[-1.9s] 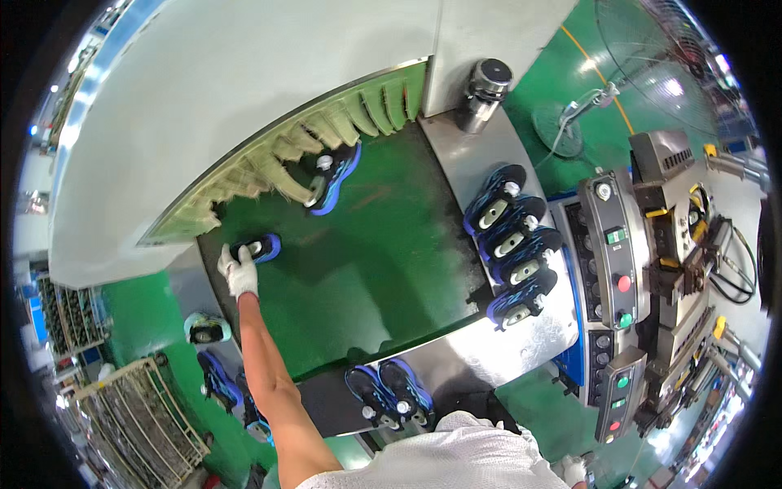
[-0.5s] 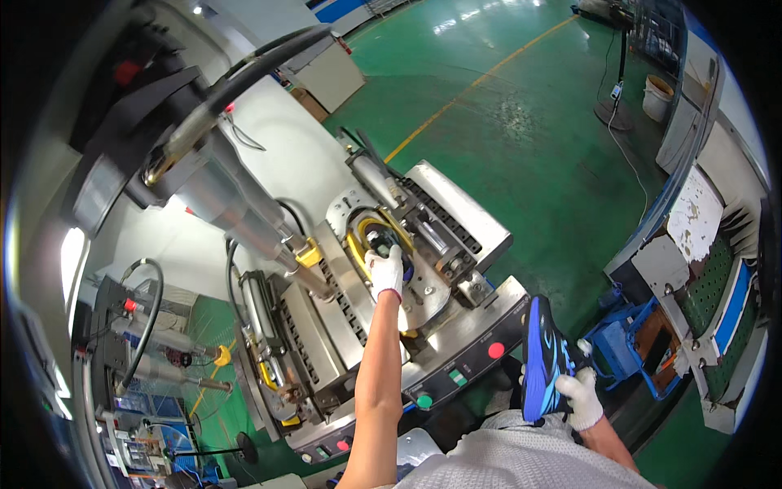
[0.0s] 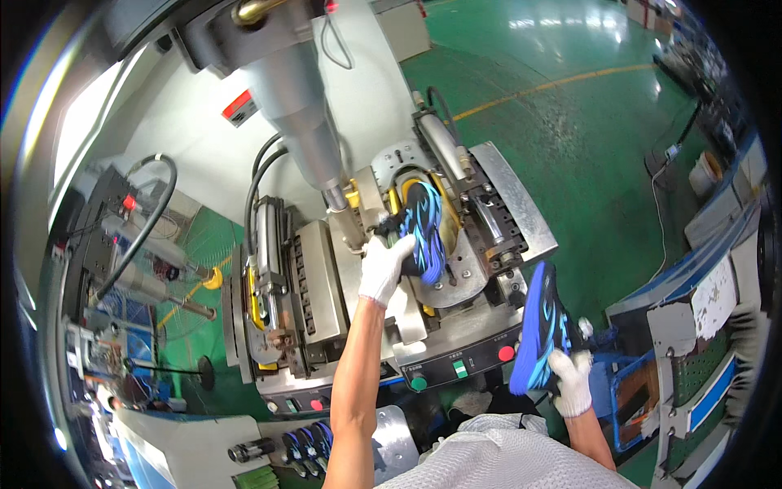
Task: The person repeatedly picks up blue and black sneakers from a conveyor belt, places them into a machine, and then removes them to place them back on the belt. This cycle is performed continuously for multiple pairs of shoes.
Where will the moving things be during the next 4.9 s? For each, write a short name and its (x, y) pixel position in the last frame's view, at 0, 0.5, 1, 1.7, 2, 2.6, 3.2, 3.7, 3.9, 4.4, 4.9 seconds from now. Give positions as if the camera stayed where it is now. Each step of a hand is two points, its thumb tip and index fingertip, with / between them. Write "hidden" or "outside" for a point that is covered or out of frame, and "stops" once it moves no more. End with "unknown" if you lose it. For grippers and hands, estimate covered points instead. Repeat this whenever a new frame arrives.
black and blue sneaker: (544, 330) (423, 218) (385, 255) hidden hidden hidden hidden hidden hidden hidden hidden
black and blue sneaker: (419, 232) (399, 457) (391, 442) (394, 448) (396, 441) (393, 440) (560, 440) (706, 424) (713, 399) hidden hidden
black and blue sneaker: (350, 457) (350, 457) (350, 457) (350, 457) (354, 456) (355, 443) (524, 431) (708, 354) (717, 337) hidden hidden
left hand: (408, 240)/(394, 232) (401, 472)/(377, 465) (408, 446)/(387, 450) (361, 461)/(352, 450) (352, 453)/(355, 443) (373, 455)/(350, 451) (513, 458)/(488, 431) (697, 370)/(704, 335) (716, 348)/(720, 313) (427, 438)/(421, 434) outside
right hand: (548, 360)/(546, 334) (426, 209)/(442, 204) (412, 231)/(418, 195) (403, 456)/(390, 429) (407, 449)/(397, 426) (399, 449)/(407, 428) (566, 456)/(579, 438) (702, 426)/(711, 432) (720, 392)/(725, 401) (547, 414)/(547, 393) (455, 434)/(463, 420)

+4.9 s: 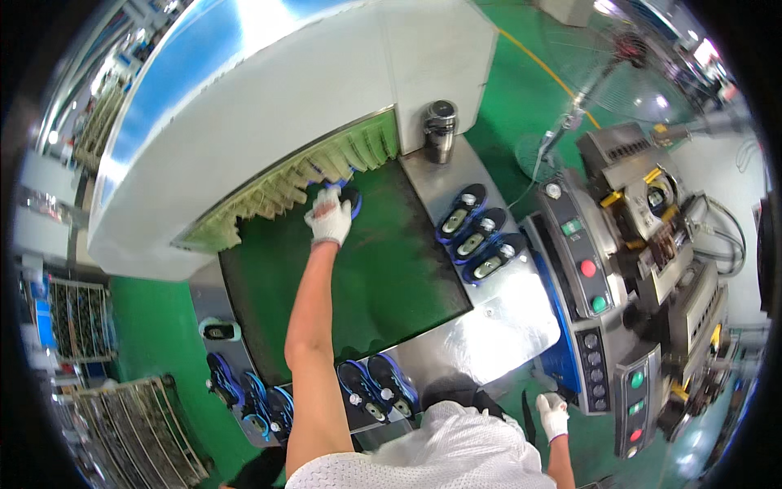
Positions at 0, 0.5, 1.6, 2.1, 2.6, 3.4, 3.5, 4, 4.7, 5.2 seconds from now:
black and blue sneaker: (342, 205) (363, 260) (682, 359) (668, 322) (655, 210) (650, 185) (655, 190) (655, 190) hidden hidden
black and blue sneaker: (657, 197) (657, 197) (645, 188) (662, 196) (493, 314) (427, 358) (425, 358) (410, 366) (414, 376) (414, 376)
black and blue sneaker: hidden hidden hidden hidden hidden (304, 194) (304, 194) (304, 194) (301, 195) (365, 252)
left hand: (348, 203)/(338, 191) (367, 266)/(353, 255) (645, 197)/(644, 170) (664, 195)/(655, 165) (497, 321)/(479, 300) (447, 372)/(418, 368) (443, 370)/(416, 366) (426, 375)/(393, 361) (317, 180)/(309, 170) (368, 276)/(357, 259)
right hand: (541, 399)/(545, 397) (540, 377)/(537, 385) (676, 387)/(667, 350) (659, 344)/(652, 336) (655, 196)/(657, 197) (640, 172)/(643, 168) (628, 219)/(644, 198) (583, 309)/(610, 277) (560, 405)/(579, 393) (524, 387)/(536, 374)

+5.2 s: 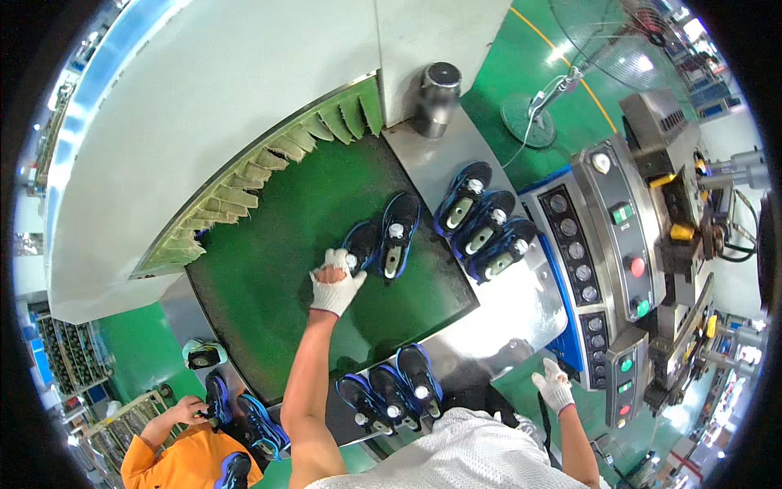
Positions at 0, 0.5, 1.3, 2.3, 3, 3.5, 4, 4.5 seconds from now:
black and blue sneaker: hidden hidden (707, 367) (650, 394) (553, 336) (548, 336) (579, 352) outside
black and blue sneaker: (354, 252) (506, 369) (657, 437) (681, 331) (688, 337) stops
black and blue sneaker: (502, 251) (502, 251) (502, 251) (502, 251) (502, 251) (502, 251) (507, 285) (576, 437)
left hand: (360, 274)/(344, 256) (450, 351)/(435, 309) (685, 346)/(690, 324) (597, 390)/(598, 354) (517, 332)/(507, 311) (513, 274)/(506, 236) (507, 297)/(491, 266) (569, 441)/(586, 416)
right hand: (533, 378)/(544, 362) (540, 376)/(521, 355) (645, 447)/(643, 425) (684, 326)/(682, 329) (653, 356)/(675, 344) (521, 345)/(546, 325) (544, 347)/(546, 339) (568, 479)/(563, 472)

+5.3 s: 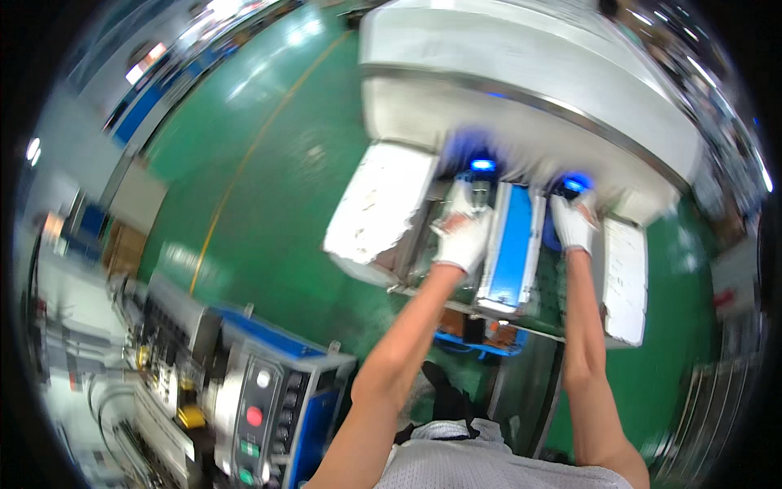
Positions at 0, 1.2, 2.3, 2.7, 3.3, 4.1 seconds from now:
black and blue sneaker: hidden hidden (156, 474) (166, 458) outside (155, 421)
black and blue sneaker: hidden outside outside (202, 472) hidden hidden
left hand: (486, 213)/(460, 188) outside outside (176, 458)/(164, 456) outside outside
right hand: (557, 196)/(584, 192) (330, 471)/(317, 460) outside/(193, 488) (203, 482)/(209, 460) outside/(168, 487) (158, 427)/(159, 425)

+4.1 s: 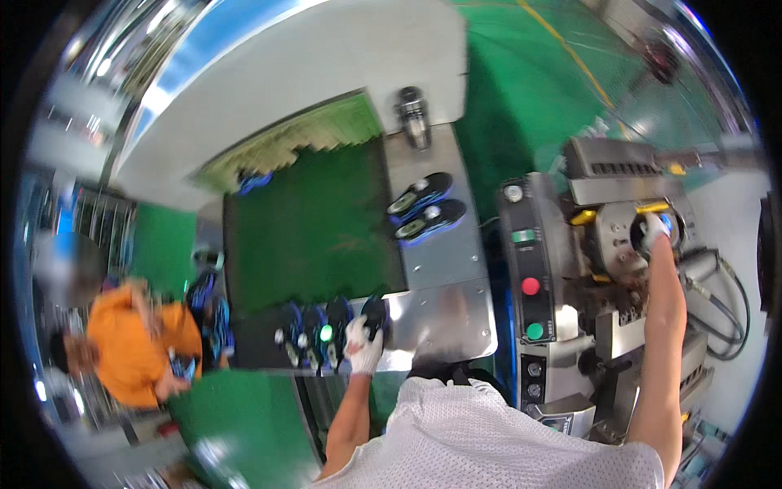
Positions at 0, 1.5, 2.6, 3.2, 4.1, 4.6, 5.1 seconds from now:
black and blue sneaker: (654, 229) (392, 367) hidden hidden hidden hidden hidden
black and blue sneaker: (660, 421) (660, 421) (660, 421) (635, 388) (429, 385) (396, 334) (391, 342)
black and blue sneaker: (254, 182) (240, 209) outside outside (639, 383) (644, 411) hidden
left hand: (378, 332)/(365, 319) (241, 225)/(237, 222) (606, 440)/(632, 422) (634, 393)/(640, 373) (409, 393)/(397, 362) (403, 353)/(381, 339) (349, 324)/(345, 310)
right hand: (645, 210)/(644, 211) (480, 392)/(514, 381) outside/(540, 481) outside (639, 369)/(634, 377) (592, 397)/(624, 391) (443, 383)/(480, 357)

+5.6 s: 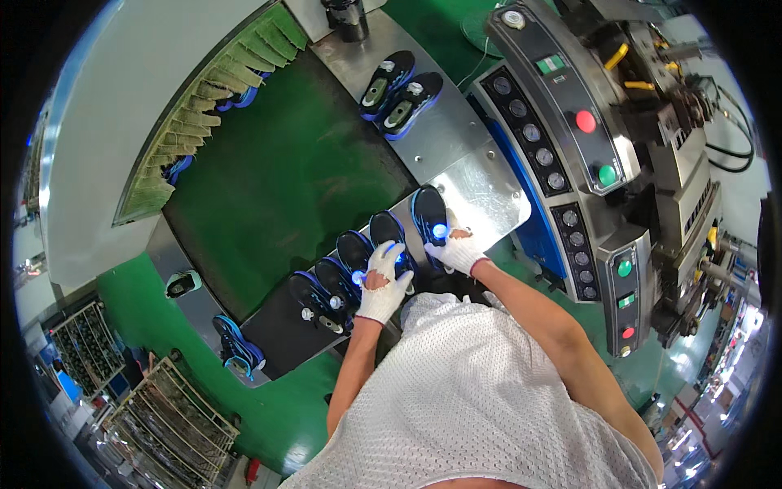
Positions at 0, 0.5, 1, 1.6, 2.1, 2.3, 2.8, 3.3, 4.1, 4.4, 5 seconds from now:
pair of black and blue sneakers: (325, 296) (325, 296) (325, 296) (325, 296) (325, 296) (325, 296) (325, 296) (329, 297) (324, 288) (303, 281) (172, 239)
left hand: (410, 274)/(401, 248) (386, 252)/(386, 244) (402, 256)/(365, 247) (432, 262)/(403, 244) (340, 315)/(329, 302) (342, 310)/(336, 288) (333, 305)/(333, 285) (345, 306)/(321, 283) (324, 298)/(308, 285) (307, 290)/(292, 278) (167, 248)/(151, 241)
right hand: (431, 254)/(444, 237) (487, 275)/(498, 248) (486, 289)/(493, 266) (440, 244)/(463, 217) (453, 254)/(466, 224) (478, 268)/(486, 241) (504, 284)/(512, 267) (492, 268)/(500, 249) (461, 256)/(473, 224) (449, 244)/(469, 216) (456, 245)/(471, 221)

